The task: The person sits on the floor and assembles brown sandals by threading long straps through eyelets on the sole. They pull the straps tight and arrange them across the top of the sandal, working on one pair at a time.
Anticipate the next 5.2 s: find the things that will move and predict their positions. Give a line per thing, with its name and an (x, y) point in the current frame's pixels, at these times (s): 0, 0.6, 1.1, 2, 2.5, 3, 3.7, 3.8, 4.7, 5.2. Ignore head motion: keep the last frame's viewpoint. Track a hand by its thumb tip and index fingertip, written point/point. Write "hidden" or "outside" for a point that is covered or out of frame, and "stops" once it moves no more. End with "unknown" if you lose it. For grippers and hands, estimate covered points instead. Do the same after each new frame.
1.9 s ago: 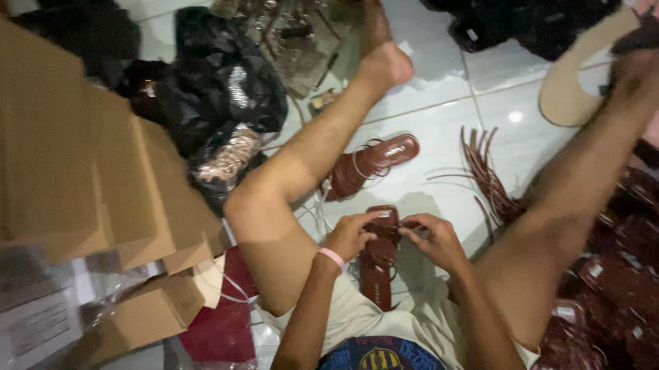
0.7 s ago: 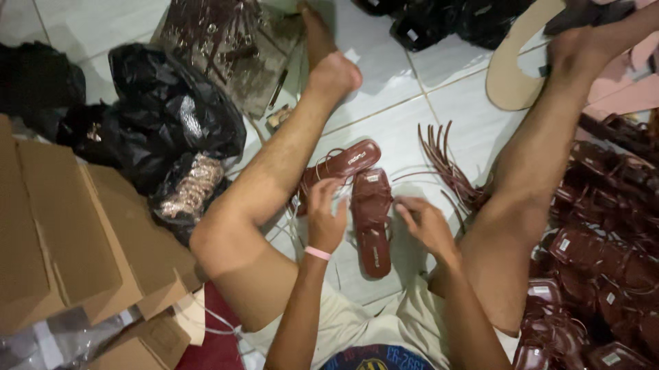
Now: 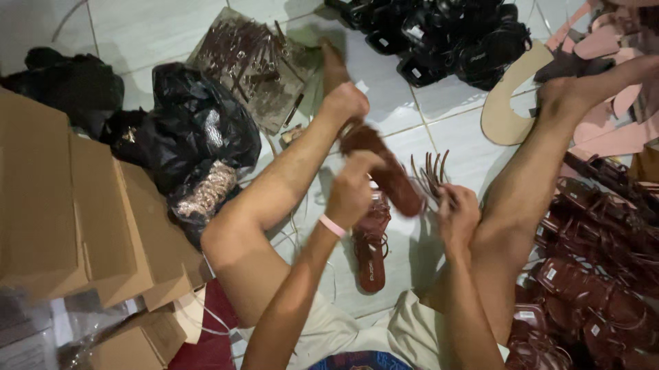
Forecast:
brown strappy sandal: (382, 170) (437, 240) (375, 223) (376, 221) (380, 219) (388, 215) stops
long thin brown strap: (441, 191) (530, 191) (419, 210) (390, 186) (416, 224) (414, 241) (420, 270) (415, 267) (415, 241) (412, 238)
left hand: (370, 181)/(379, 170) (420, 276)/(417, 239) (370, 240)/(363, 221) (384, 238)/(389, 231) (386, 233)/(394, 231) (396, 218)/(395, 214) (401, 221)/(401, 218) (400, 221)/(401, 218) (400, 224)/(397, 225) (400, 225)/(396, 226)
right hand: (448, 185)/(457, 178) (527, 192)/(525, 192) (440, 188)/(443, 181) (390, 188)/(388, 180) (404, 221)/(405, 213) (418, 251)/(411, 241) (422, 273)/(423, 263) (418, 279)/(419, 265) (406, 244)/(409, 238) (407, 243)/(407, 238)

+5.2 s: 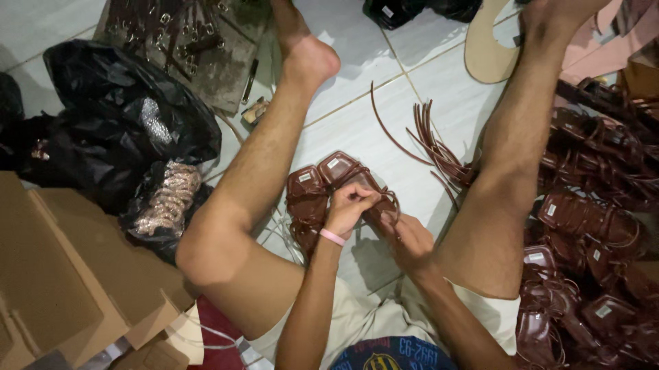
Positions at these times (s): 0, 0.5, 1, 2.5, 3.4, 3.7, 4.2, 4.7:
brown strappy sandal: (360, 192) (359, 194) (366, 194) (367, 200) (355, 209) stops
long thin brown strap: (392, 215) (381, 212) (385, 214) (381, 205) (398, 243) (394, 242) (398, 220) (398, 215)
left hand: (375, 198)/(371, 200) (376, 196)/(373, 198) (377, 196)/(373, 197) (377, 203)/(378, 201) (363, 200)/(364, 202) (361, 198)/(362, 200) (360, 201)/(361, 193) (366, 217)/(364, 195)
right hand: (387, 221)/(388, 217) (372, 224)/(371, 213) (381, 219)/(387, 231) (384, 207)/(381, 194) (423, 268)/(420, 272) (418, 266)/(415, 266) (372, 226)/(379, 200) (374, 218)/(370, 199)

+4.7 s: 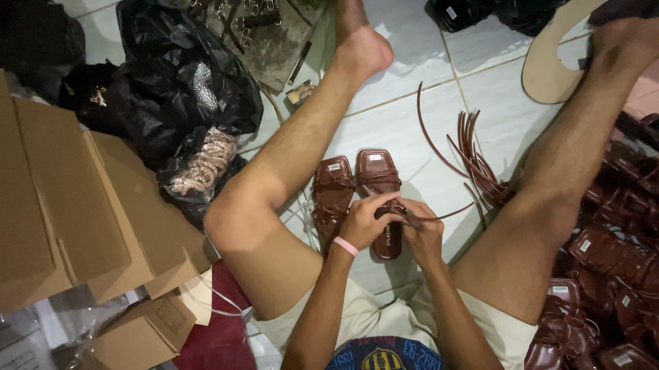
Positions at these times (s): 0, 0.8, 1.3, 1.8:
long thin brown strap: (428, 218) (413, 205) (419, 207) (411, 224)
right hand: (402, 218)/(402, 197) (390, 206)/(392, 202) (401, 208)/(397, 202) (402, 220)/(400, 215)

